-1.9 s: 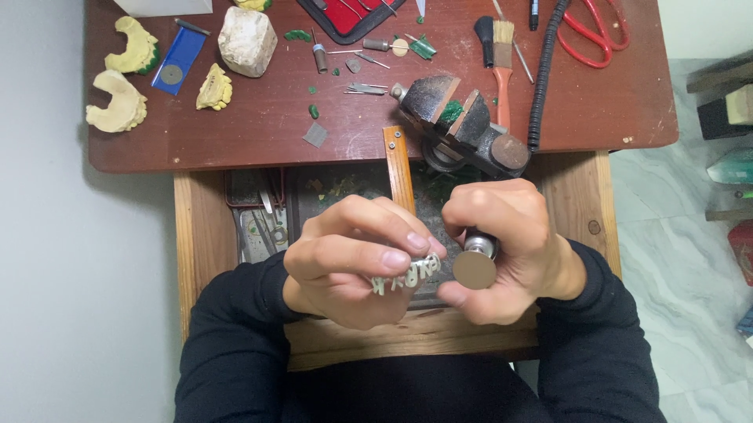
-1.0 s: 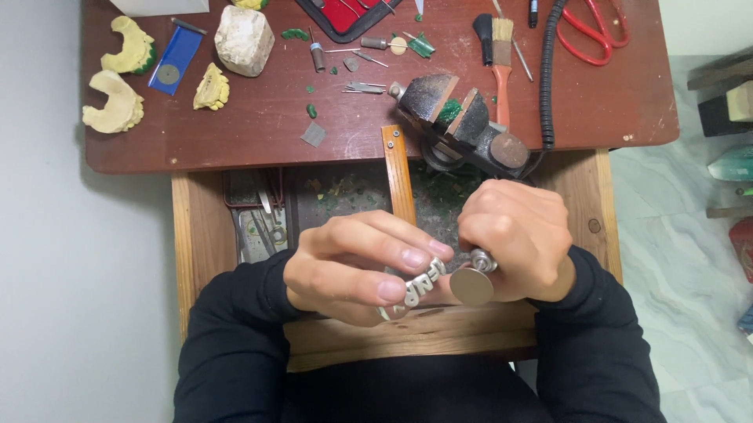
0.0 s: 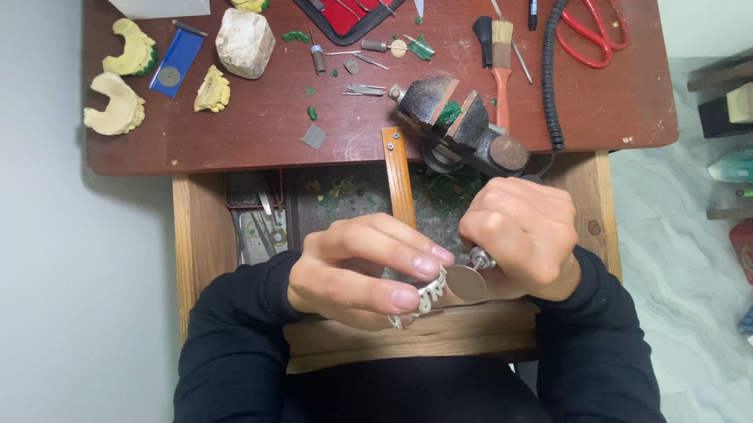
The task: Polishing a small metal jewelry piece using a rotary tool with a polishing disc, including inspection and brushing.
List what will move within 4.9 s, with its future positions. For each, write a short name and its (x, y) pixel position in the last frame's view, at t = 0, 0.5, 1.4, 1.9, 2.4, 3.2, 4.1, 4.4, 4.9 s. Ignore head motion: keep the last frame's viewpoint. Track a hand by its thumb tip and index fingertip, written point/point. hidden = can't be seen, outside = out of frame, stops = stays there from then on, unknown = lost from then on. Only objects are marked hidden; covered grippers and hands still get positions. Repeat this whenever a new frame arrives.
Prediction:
small silver dental grill: (425, 297) (421, 293) (415, 288) (414, 293) (416, 292) (415, 292) (409, 278) (411, 281) (412, 284)
left hand: (414, 308)/(414, 299) (433, 303)/(408, 297) (456, 301)/(409, 273) (453, 300)/(408, 282) (445, 300)/(409, 279) (454, 300)/(411, 281) (434, 284)/(401, 269) (444, 293)/(400, 277) (445, 292)/(402, 279)
right hand: (450, 273)/(471, 238) (442, 274)/(466, 238) (423, 278)/(464, 249) (425, 274)/(462, 246) (430, 278)/(464, 248) (418, 272)/(470, 247) (411, 279)/(454, 245) (409, 272)/(457, 245) (408, 286)/(460, 247)

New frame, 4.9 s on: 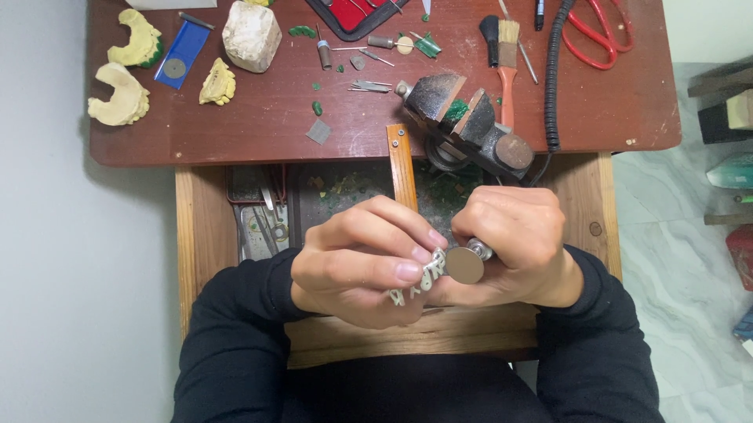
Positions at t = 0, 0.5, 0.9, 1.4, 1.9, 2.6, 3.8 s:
right hand: (414, 282)/(466, 244) (417, 264)/(465, 242) (411, 277)/(469, 239) (419, 298)/(472, 246) (414, 282)/(471, 247) (418, 271)/(471, 243) (412, 287)/(469, 244)

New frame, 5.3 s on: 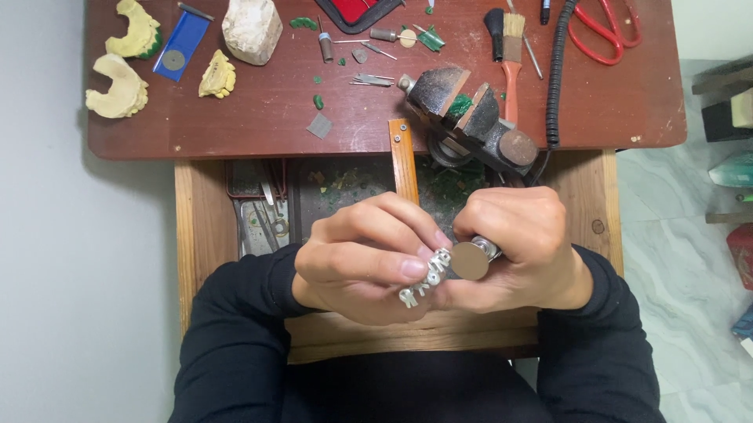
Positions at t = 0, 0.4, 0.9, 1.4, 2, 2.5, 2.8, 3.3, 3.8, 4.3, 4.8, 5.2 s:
small silver dental grill: (428, 278) (426, 277) (427, 226) (442, 236) (441, 241) (434, 261) (438, 261) (439, 266) (438, 261) (436, 260) (436, 263) (442, 279)
rotary tool with polishing disc: (486, 247) (486, 247) (526, 248) (510, 241) (511, 238) (527, 245) (527, 247) (496, 253) (487, 249) (485, 251) (486, 248) (496, 255)
left hand: (457, 297)/(418, 272) (460, 297)/(415, 268) (432, 240)/(421, 204) (443, 250)/(437, 224) (443, 254)/(431, 228) (443, 281)/(420, 251) (442, 295)/(425, 243) (437, 291)/(430, 238) (443, 285)/(436, 239) (441, 282)/(433, 239) (446, 291)/(433, 252) (449, 301)/(429, 284)
right hand: (414, 293)/(477, 244) (412, 288)/(474, 245) (434, 296)/(501, 246) (433, 321)/(495, 239) (438, 326)/(496, 237) (444, 263)/(501, 243) (442, 296)/(498, 242) (430, 258)/(481, 247) (424, 252)/(477, 245) (428, 251)/(473, 246) (418, 276)/(473, 245) (425, 295)/(476, 254)

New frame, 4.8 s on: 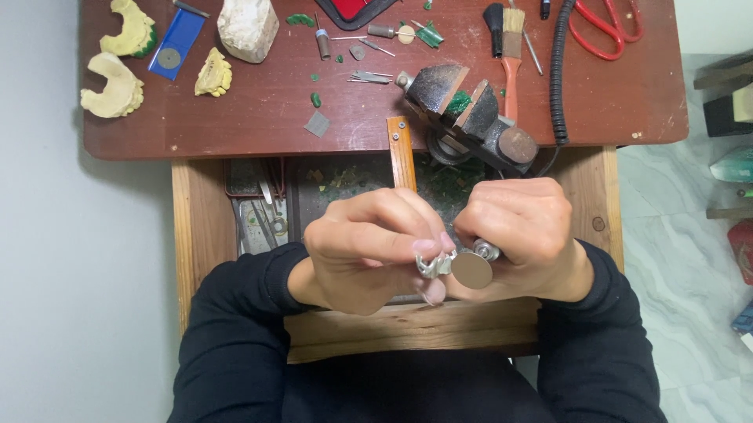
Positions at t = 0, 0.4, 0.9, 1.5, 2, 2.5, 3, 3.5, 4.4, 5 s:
small silver dental grill: (435, 264) (441, 281) (449, 277) (459, 259) (450, 223) (448, 227) (448, 232) (449, 238) (451, 246) (453, 245)
rotary tool with polishing disc: (486, 248) (496, 255) (528, 258) (555, 258) (515, 218) (487, 211) (485, 214) (486, 219) stops
left hand: (446, 292)/(431, 254) (448, 303)/(428, 286) (431, 297)/(433, 294) (454, 242)/(445, 223) (430, 207)/(431, 193) (429, 210)/(425, 202) (433, 220)/(429, 212) (436, 225)/(430, 216) (436, 229)/(432, 218) (441, 231)/(433, 220)
right hand: (417, 277)/(473, 245) (425, 296)/(476, 254) (465, 252)/(498, 257) (460, 248)/(470, 237) (426, 313)/(506, 219) (414, 254)/(484, 204) (435, 214)/(486, 207) (436, 221)/(484, 212) (431, 223)/(488, 212) (430, 229)/(486, 212)

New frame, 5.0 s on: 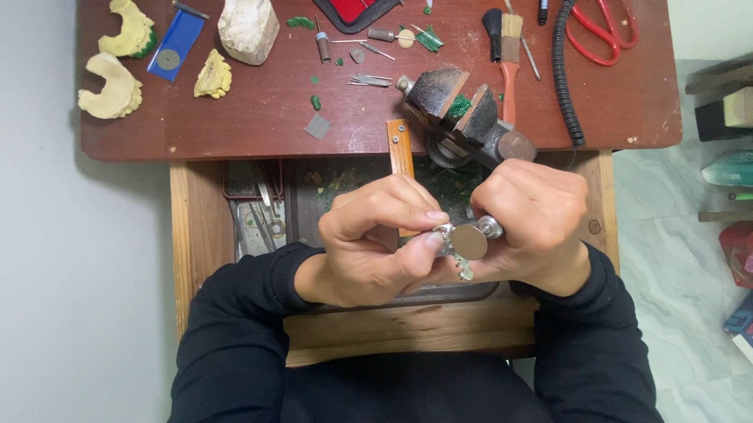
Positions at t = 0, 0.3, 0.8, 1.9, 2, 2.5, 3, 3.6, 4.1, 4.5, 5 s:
small silver dental grill: (455, 249) (458, 256) (456, 256) (453, 252) (452, 251) (456, 252) (457, 251) (461, 246) (462, 225) (476, 214) (481, 212)
rotary tool with polishing disc: (491, 227) (499, 231) (498, 227) (492, 228) (491, 228) (495, 228) (494, 230) (507, 230) (560, 277) (575, 264) (576, 268)
left hand: (443, 235)/(436, 224) (440, 238)/(432, 224) (439, 231)/(430, 220) (439, 230)/(431, 219) (439, 230)/(430, 219) (444, 234)/(433, 222) (445, 233)/(434, 224) (445, 230)/(434, 218) (434, 217)/(420, 204) (445, 226)/(428, 213) (451, 226)/(429, 212)
right hand: (432, 233)/(487, 216) (448, 224)/(496, 220) (441, 220)/(495, 217) (427, 231)/(493, 218) (444, 219)/(491, 218) (436, 225)/(490, 219) (438, 227)/(491, 221) (437, 243)/(503, 220) (467, 247)/(483, 236) (500, 224)/(512, 223) (512, 214)/(518, 217)

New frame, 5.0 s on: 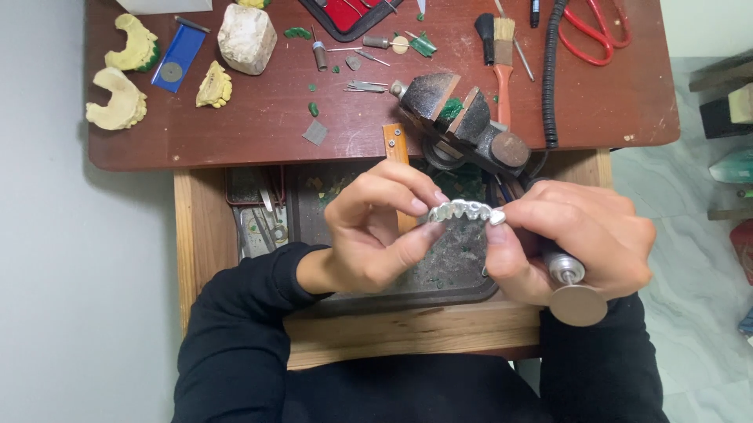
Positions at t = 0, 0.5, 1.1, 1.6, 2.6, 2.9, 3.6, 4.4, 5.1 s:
small silver dental grill: (466, 210) (450, 196) (347, 133) (342, 134) (358, 127) (367, 123) stops
rotary tool with polishing disc: (561, 264) (545, 219) (507, 201) (482, 180) (535, 202) (543, 211) (552, 219) (576, 238) (585, 277)
left hand: (439, 225)/(417, 212) (455, 215)/(439, 194) (365, 142)/(355, 117) (333, 146)/(338, 117) (426, 165)/(417, 162) (431, 176)/(427, 162) (442, 171)/(439, 168) (444, 234)/(438, 197) (438, 274)/(436, 209)
right hand: (497, 212)/(505, 215) (475, 191)/(482, 197) (468, 207)/(497, 201) (481, 198)/(481, 162) (482, 176)/(484, 160) (477, 185)/(481, 163) (490, 191)/(493, 170) (507, 227)/(491, 219) (512, 266)/(498, 260)

